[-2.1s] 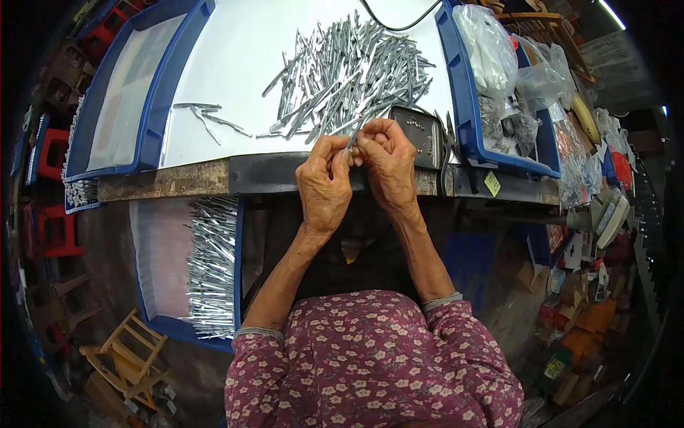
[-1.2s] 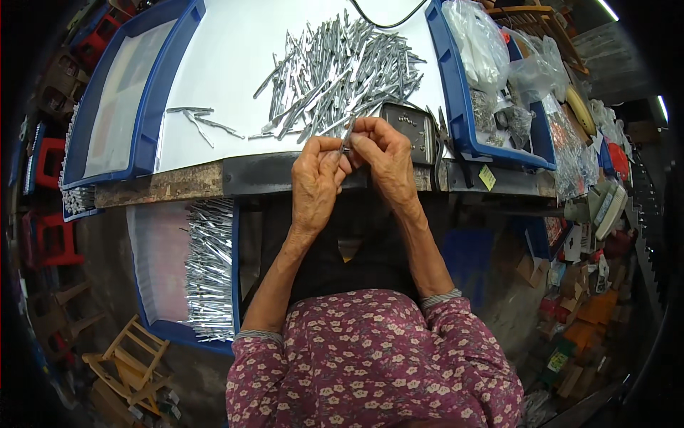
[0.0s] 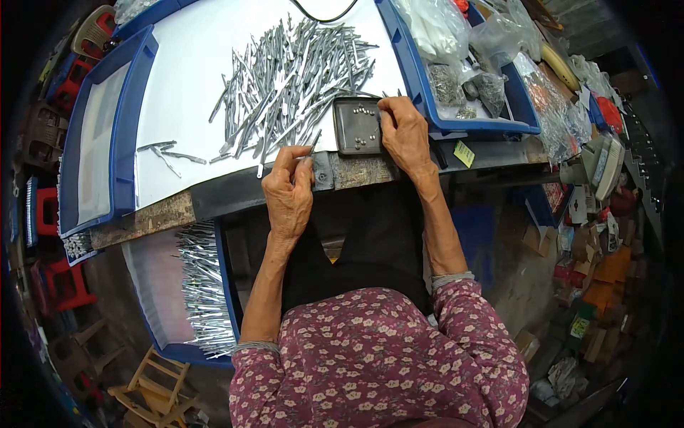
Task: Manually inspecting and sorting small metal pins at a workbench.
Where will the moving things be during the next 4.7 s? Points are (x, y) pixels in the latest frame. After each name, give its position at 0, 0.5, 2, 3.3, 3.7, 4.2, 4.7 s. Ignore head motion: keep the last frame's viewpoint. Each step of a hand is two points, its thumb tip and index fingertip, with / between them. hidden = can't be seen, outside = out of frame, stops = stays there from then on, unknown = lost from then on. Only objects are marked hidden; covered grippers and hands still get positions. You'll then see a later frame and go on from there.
slim silver metal pin: (310, 151) (309, 150) (312, 153) (287, 150) (285, 148) (278, 156) (278, 156)
left hand: (307, 161)/(310, 154) (307, 160)/(310, 153) (306, 163)/(307, 153) (285, 157)/(287, 149) (279, 155)/(281, 148) (274, 160)/(277, 152) (276, 160)/(278, 153)
right hand: (388, 111)/(386, 104) (376, 113)/(377, 107) (320, 158)/(319, 151) (298, 145)/(300, 125) (293, 137)/(294, 125) (287, 137)/(280, 135) (283, 137)/(289, 120)

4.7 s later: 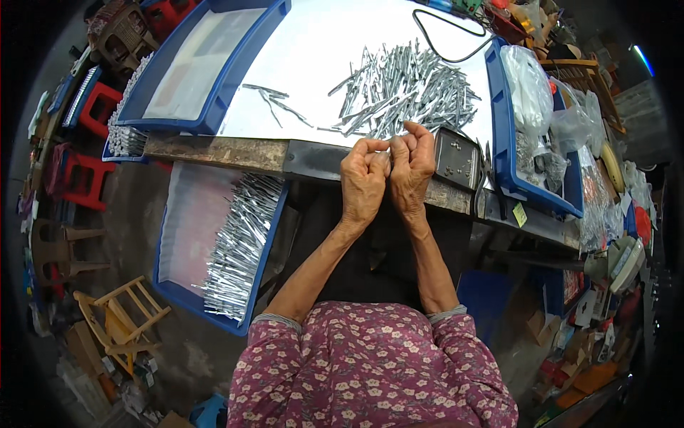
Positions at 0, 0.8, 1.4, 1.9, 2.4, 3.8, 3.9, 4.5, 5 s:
slim silver metal pin: (389, 150) (331, 94) (324, 92) stops
slim silver metal pin: (291, 111) (291, 111) hidden hidden hidden (397, 174) (402, 174) (435, 163) (434, 163)
thin silver metal pin: (273, 111) (273, 111) (265, 106) (258, 101) (256, 109) stops
left hand: (384, 153)/(387, 148) (326, 105)/(327, 96) (282, 114)/(290, 104) (252, 116)/(256, 102) (248, 110)/(243, 98) (398, 178)/(403, 163) (403, 177)/(407, 165) (433, 168)/(434, 159) (432, 167)/(433, 159)
right hand: (398, 137)/(406, 126) (400, 149)/(401, 134) (405, 159)/(406, 144) (426, 166)/(428, 149) (485, 167)/(488, 156) (463, 161)/(466, 156) (465, 157)/(469, 154) (466, 152)/(463, 156) (467, 152)/(461, 146)

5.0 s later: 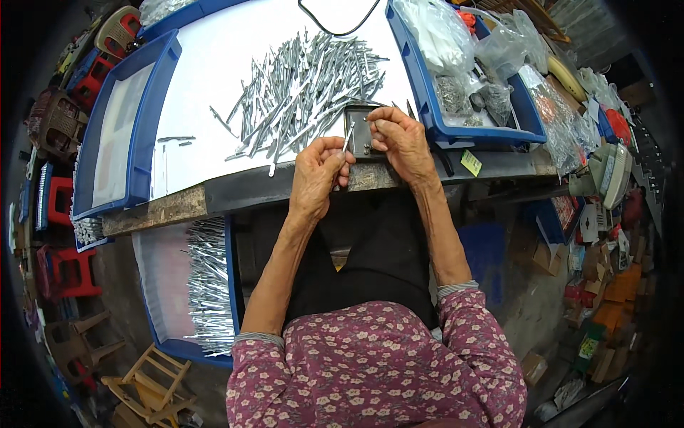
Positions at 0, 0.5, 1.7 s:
right hand: (380, 121)/(371, 118) (369, 127)/(368, 127) (353, 144)/(353, 140)

